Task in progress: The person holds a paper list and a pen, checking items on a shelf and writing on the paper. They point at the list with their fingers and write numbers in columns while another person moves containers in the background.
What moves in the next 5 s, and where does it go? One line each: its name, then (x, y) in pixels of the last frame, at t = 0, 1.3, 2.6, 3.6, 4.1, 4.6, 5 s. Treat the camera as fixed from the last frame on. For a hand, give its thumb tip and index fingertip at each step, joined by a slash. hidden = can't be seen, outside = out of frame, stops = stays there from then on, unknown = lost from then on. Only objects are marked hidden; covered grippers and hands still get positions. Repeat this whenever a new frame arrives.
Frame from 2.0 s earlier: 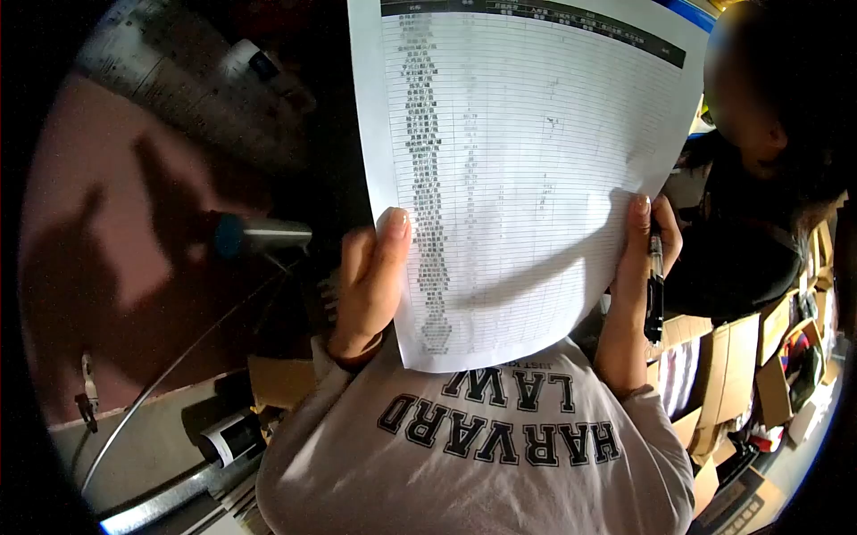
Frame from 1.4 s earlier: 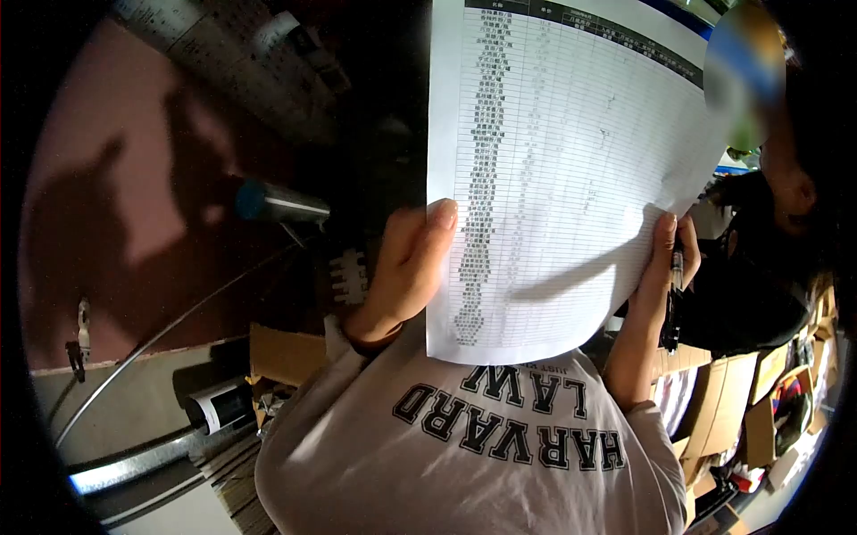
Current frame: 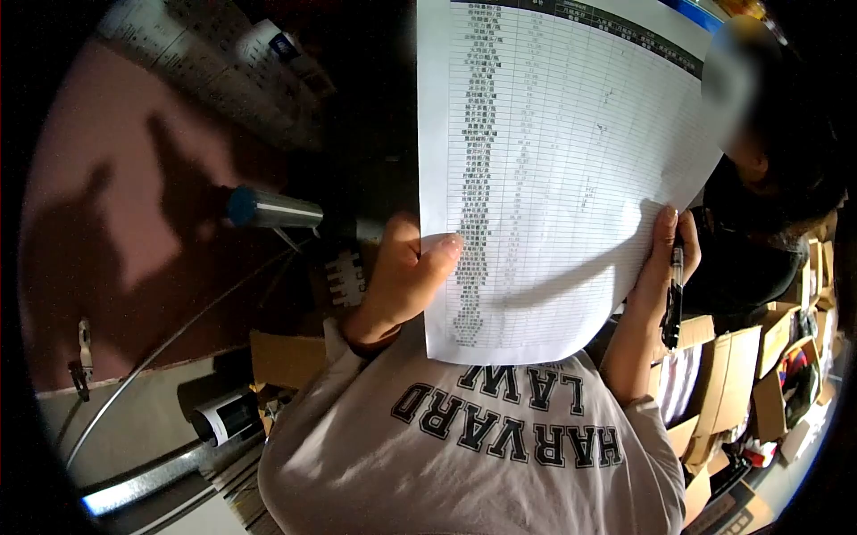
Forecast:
white printed paper list: (557, 174) (547, 178) (545, 154) (527, 146) (535, 96) (558, 44) (595, 5)
black and clear pen: (674, 294) (673, 296) (675, 286) (670, 274) (650, 224) (668, 158) (704, 109)
left hand: (455, 236)/(462, 256) (443, 230)/(459, 237) (454, 227)/(441, 250) (442, 220)/(439, 236) (434, 160)/(414, 153) (463, 96)/(448, 100) (513, 59)/(503, 63)
right hand: (671, 204)/(657, 224) (666, 208)/(653, 224) (666, 193)/(654, 208) (659, 184)/(646, 191) (643, 148)/(630, 162) (653, 102)/(651, 108) (689, 45)/(691, 58)

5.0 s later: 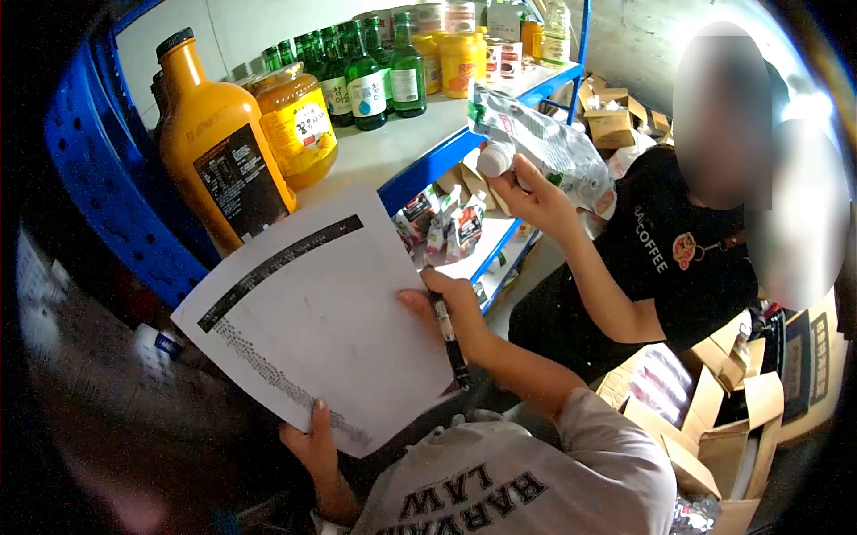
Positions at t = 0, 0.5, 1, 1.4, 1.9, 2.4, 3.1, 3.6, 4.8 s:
white printed paper list: (328, 321) (298, 211) (307, 192) (332, 193) (332, 180) (333, 167) stops
black and clear pen: (447, 334) (404, 216) (386, 158) (385, 159) (371, 128) (358, 138) (368, 120) (369, 121) (382, 115)
left hand: (317, 403)/(315, 400) (347, 341)/(316, 303) (332, 299)/(304, 266) (339, 278)/(309, 251) (360, 236)/(332, 222) (360, 218)/(338, 212) (350, 227)/(330, 220) (348, 229)/(330, 223) (376, 215)/(351, 204)
right hand: (402, 292)/(415, 293) (400, 151)/(390, 174) (358, 132)/(371, 138) (358, 137)/(374, 134) (333, 131)/(332, 151) (331, 161)/(360, 157) (339, 141)/(361, 148) (342, 143)/(360, 149) (351, 130)/(366, 142)

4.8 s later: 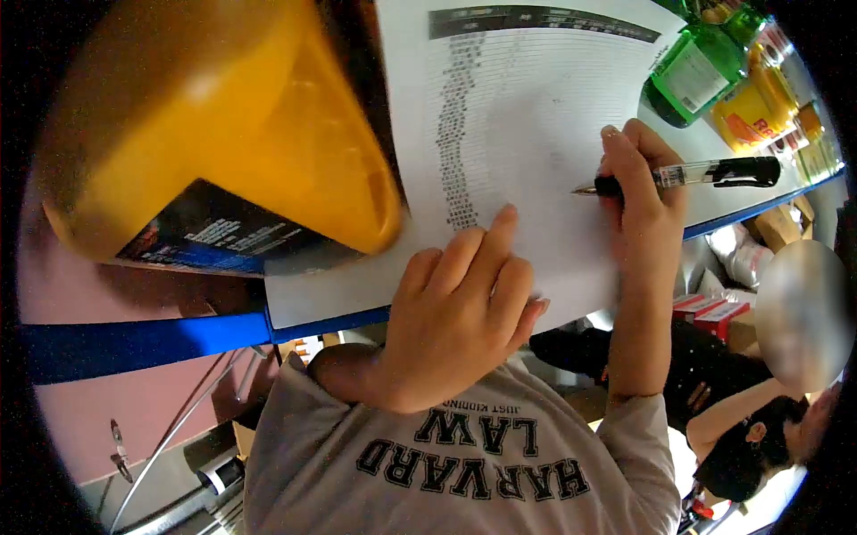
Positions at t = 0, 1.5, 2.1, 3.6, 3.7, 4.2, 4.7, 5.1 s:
white printed paper list: (529, 154) (517, 133) (517, 125) (481, 101) (478, 96) (503, 143) (528, 155) (548, 214)
black and clear pen: (683, 175) (637, 113) (642, 117) (599, 78) (590, 68) (642, 133) (691, 305) (676, 366)
left hand: (527, 308)/(506, 271) (598, 266)/(552, 242) (597, 265)/(556, 233) (564, 214)/(512, 188) (559, 208)/(510, 178) (589, 295)/(549, 241) (569, 330)/(557, 271) (532, 368)/(553, 339)
right hand: (608, 128)/(616, 180) (543, 134)/(600, 152) (538, 143)/(608, 149) (545, 86)/(571, 96) (539, 80)/(562, 86) (588, 127)/(617, 150) (733, 309)/(689, 295) (668, 316)/(635, 301)

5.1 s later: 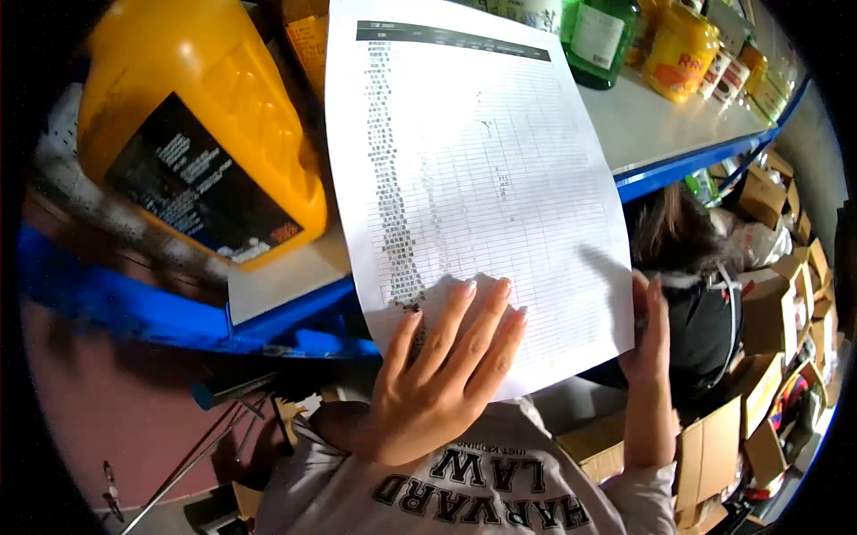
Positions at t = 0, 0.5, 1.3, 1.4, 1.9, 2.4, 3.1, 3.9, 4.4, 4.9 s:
white printed paper list: (482, 194) (519, 382) (412, 517) (414, 524) outside outside outside (538, 527) (564, 532) (618, 470)
black and clear pen: (670, 314) (674, 387) outside outside outside outside outside outside outside (690, 503)
left hand: (494, 360)/(509, 319) (470, 506)/(478, 502) outside/(400, 534) outside outside outside outside outside outside (486, 530)/(494, 509)
right hand: (652, 279)/(612, 277) (626, 373)/(609, 368) outside outside outside outside outside (613, 532)/(600, 532) outside (673, 480)/(658, 482)

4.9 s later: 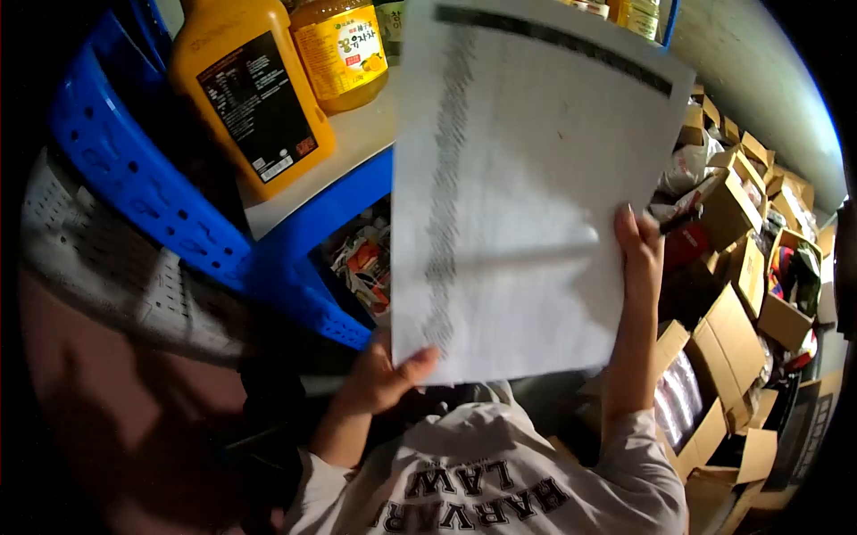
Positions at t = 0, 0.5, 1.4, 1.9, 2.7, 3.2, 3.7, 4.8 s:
white printed paper list: (522, 187) (415, 97) (395, 126) (398, 132) (411, 122) (399, 113) (398, 129) (424, 167)
black and clear pen: (676, 222) (536, 14) (441, 41) (441, 42) (447, 42) (444, 40) (444, 43) hidden
left hand: (429, 356)/(438, 343) (414, 166)/(419, 166) (391, 196)/(394, 197) (419, 209)/(411, 194) (433, 183)/(441, 181) (424, 175)/(434, 175) (434, 206)/(433, 193) (405, 267)/(396, 247)
right hand: (625, 206)/(615, 225) outside/(495, 14) (418, 73)/(443, 68) (421, 73)/(443, 69) (422, 56)/(431, 63) (420, 70)/(448, 66) (424, 75)/(444, 69) (551, 103)/(541, 111)

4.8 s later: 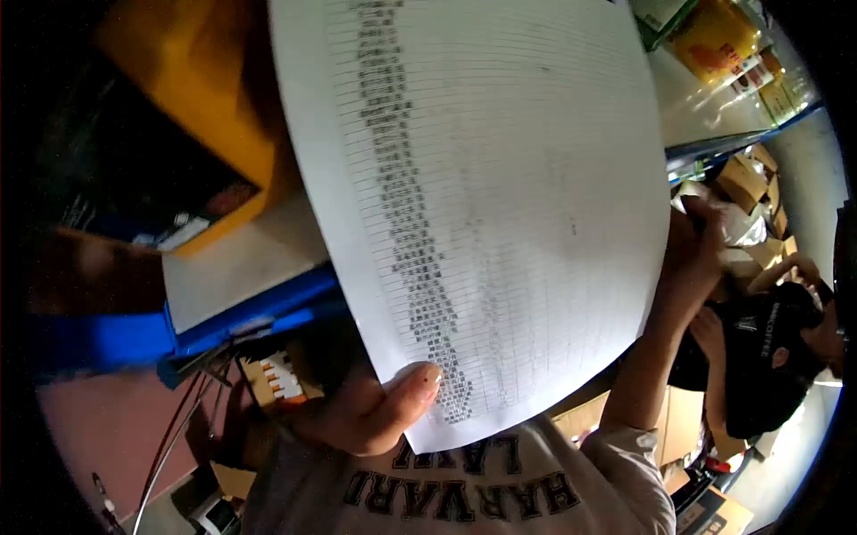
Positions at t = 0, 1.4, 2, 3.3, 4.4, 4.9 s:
white printed paper list: (495, 207) (542, 329) (571, 284) (424, 148) (451, 183) (494, 367)
black and clear pen: hidden (709, 388) (716, 346) (630, 68) hidden (633, 431)
left hand: (411, 380)/(407, 321) (414, 462)/(413, 433) (436, 433)/(439, 417) (406, 330)/(401, 292) (388, 376)/(386, 347) (351, 464)/(354, 442)
right hand: (708, 213)/(684, 196) (715, 294)/(697, 278) (710, 280)/(688, 275) (545, 88)/(603, 112) (736, 260)/(718, 219) (622, 370)/(600, 360)

